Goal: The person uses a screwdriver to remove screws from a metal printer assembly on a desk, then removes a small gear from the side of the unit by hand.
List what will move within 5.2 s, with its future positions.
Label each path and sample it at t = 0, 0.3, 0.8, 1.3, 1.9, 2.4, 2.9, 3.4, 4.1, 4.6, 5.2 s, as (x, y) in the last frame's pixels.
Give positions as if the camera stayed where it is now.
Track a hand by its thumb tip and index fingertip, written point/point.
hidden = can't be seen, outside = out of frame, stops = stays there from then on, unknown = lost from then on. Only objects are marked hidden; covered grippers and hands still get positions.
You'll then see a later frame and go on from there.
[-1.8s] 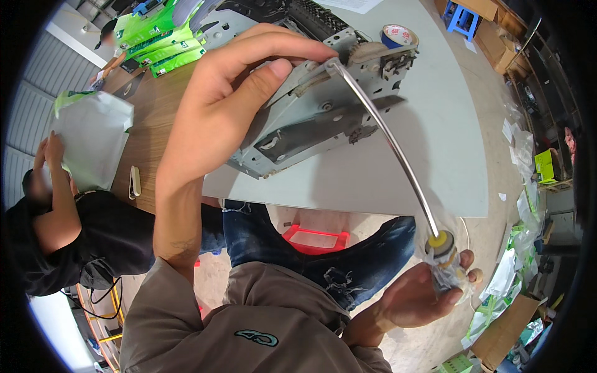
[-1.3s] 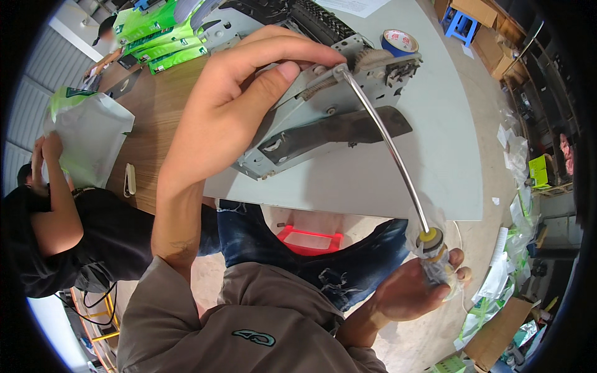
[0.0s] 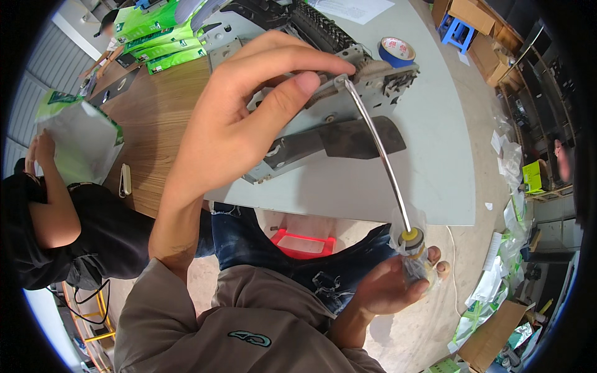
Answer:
long screwdriver with plastic-wrapped yellow handle: (399, 200) (401, 194) (396, 192) (397, 199) (403, 211) (407, 223) (432, 228) (424, 222) (437, 227) (458, 207) (472, 207)
metal printer assembly: (308, 93) (292, 76) (289, 63) (292, 62) (293, 64) (286, 54) (271, 54) (259, 53) (258, 74) (272, 75) (268, 71)
left hand: (317, 84)/(337, 70) (327, 104)/(343, 76) (333, 108)/(345, 75) (332, 107)/(344, 73) (323, 102)/(346, 71) (326, 104)/(344, 75) (336, 104)/(352, 74) (342, 105)/(357, 72) (382, 119)/(414, 70) (392, 131)/(426, 78) (413, 161)/(416, 152)
right hand: (430, 286)/(439, 265) (429, 282)/(440, 257) (427, 274)/(433, 244) (428, 290)/(444, 255) (433, 306)/(454, 278) (445, 323)/(460, 289) (453, 329)/(479, 299) (439, 316)/(466, 288) (470, 307)/(449, 264) (447, 289)/(458, 266) (503, 311)/(527, 257)

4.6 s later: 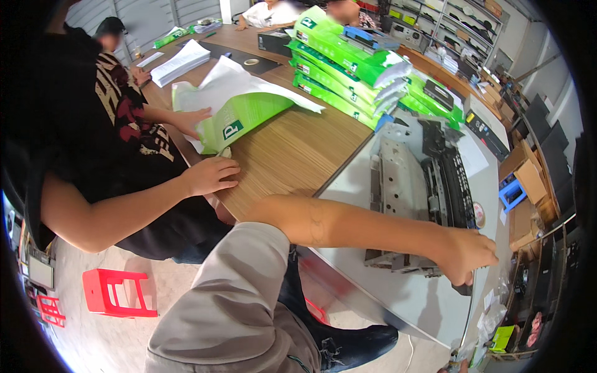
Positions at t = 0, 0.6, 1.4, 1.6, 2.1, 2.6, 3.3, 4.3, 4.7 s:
long screwdriver with plastic-wrapped yellow handle: (465, 331) (473, 333) (468, 340) (467, 342) (468, 338) (470, 337) (462, 332) (464, 339) (453, 347)
left hand: (463, 281)/(491, 262) (464, 301)/(466, 296) (466, 290)/(468, 296) (465, 288)/(469, 296) (470, 286)/(471, 296) (469, 291)/(473, 299) (464, 289)/(469, 293) (465, 295)/(468, 294) (462, 295)/(468, 295)
right hand: (440, 371)/(448, 362) outside/(487, 365) outside outside outside outside outside outside outside

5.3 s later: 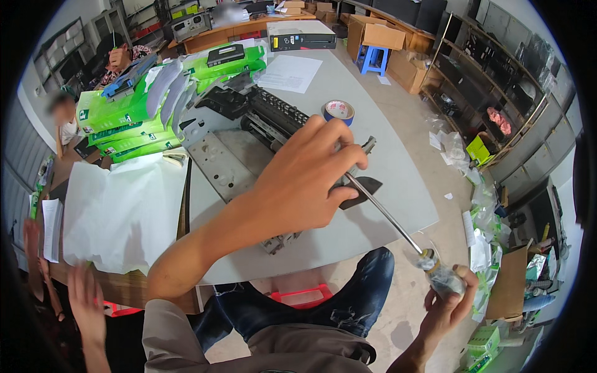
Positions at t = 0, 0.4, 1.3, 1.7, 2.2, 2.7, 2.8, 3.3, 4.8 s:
long screwdriver with plastic-wrapped yellow handle: (409, 241) (406, 232) (433, 217) (426, 229) (422, 230) (428, 228) (433, 231) (435, 232) (434, 225)
metal printer assembly: (266, 157) (255, 155) (255, 158) (255, 157) (249, 156) (254, 155) stops
left hand: (349, 189)/(363, 166) (335, 181)/(343, 166) (350, 172)/(345, 171) (346, 177)/(342, 176) (346, 173)/(342, 172) (346, 173)/(344, 173) (347, 173)/(345, 172) (352, 172)/(350, 169) (352, 176)/(346, 172)
right hand: (456, 294)/(460, 269) (452, 285)/(472, 253) (458, 263)/(475, 245) (457, 272)/(480, 246) (450, 273)/(465, 250) (455, 277)/(481, 247) (450, 282)/(491, 252) (457, 282)/(490, 253) (462, 268)/(475, 245)

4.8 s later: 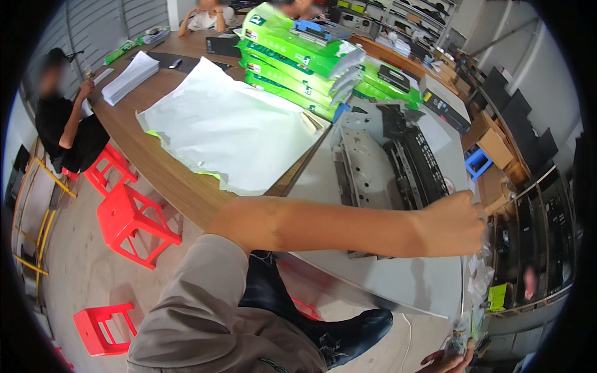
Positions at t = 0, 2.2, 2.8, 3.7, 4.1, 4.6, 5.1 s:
long screwdriver with plastic-wrapped yellow handle: (461, 312) (473, 326) (462, 258) (462, 258) (458, 256) stops
metal printer assembly: (390, 179) (407, 208) (407, 208) (407, 208) (412, 200) stops
left hand: (453, 241)/(451, 236) (481, 167)/(483, 167) (449, 180)/(448, 178) (478, 194)/(474, 189) (419, 247)/(431, 241) (425, 247)/(440, 231) (426, 253)/(440, 234)
right hand: (459, 353)/(472, 345) (472, 331)/(473, 331) (461, 273)/(462, 276) stops

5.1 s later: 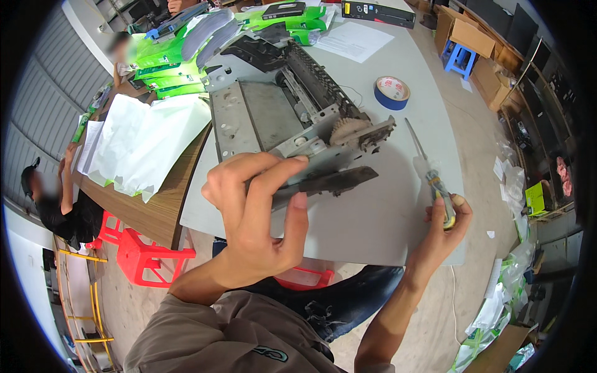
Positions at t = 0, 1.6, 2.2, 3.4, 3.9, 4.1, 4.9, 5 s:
long screwdriver with plastic-wrapped yellow handle: (431, 173) (394, 283) (391, 285) (413, 298) (434, 297) (439, 296) (445, 291) (442, 298)
metal printer assembly: (291, 121) (288, 129) (286, 129) (273, 131) (274, 125) (270, 124) (283, 125) (281, 125)
left hand: (293, 197)/(295, 163) (341, 198)/(357, 171) (348, 191)/(362, 167) (344, 197)/(357, 167) (362, 203)/(354, 189) (364, 202)/(356, 186) (371, 205)/(366, 186) (370, 207)/(367, 185)
right hand: (443, 199)/(452, 197) (401, 359)/(434, 345) (403, 368)/(411, 342) outside (409, 358)/(447, 361) (410, 357)/(450, 356) outside/(455, 361) outside/(455, 364)

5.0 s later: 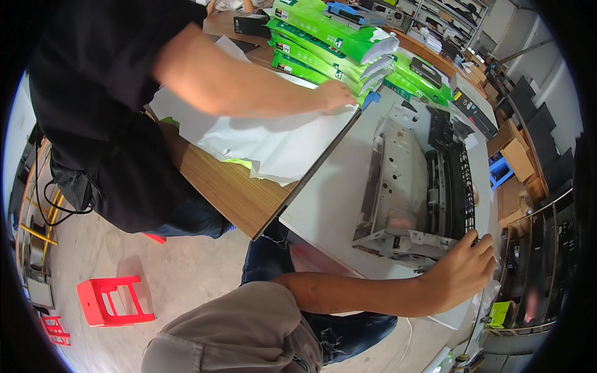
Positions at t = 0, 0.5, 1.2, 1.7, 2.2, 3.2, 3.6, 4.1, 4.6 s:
long screwdriver with plastic-wrapped yellow handle: (470, 338) (470, 347) (451, 344) stops
metal printer assembly: (417, 186) (423, 189) (461, 216) (462, 219) (459, 215) (457, 213) (456, 212) stops
left hand: (470, 278)/(473, 266) (471, 281)/(477, 269) (476, 268)/(487, 261) stops

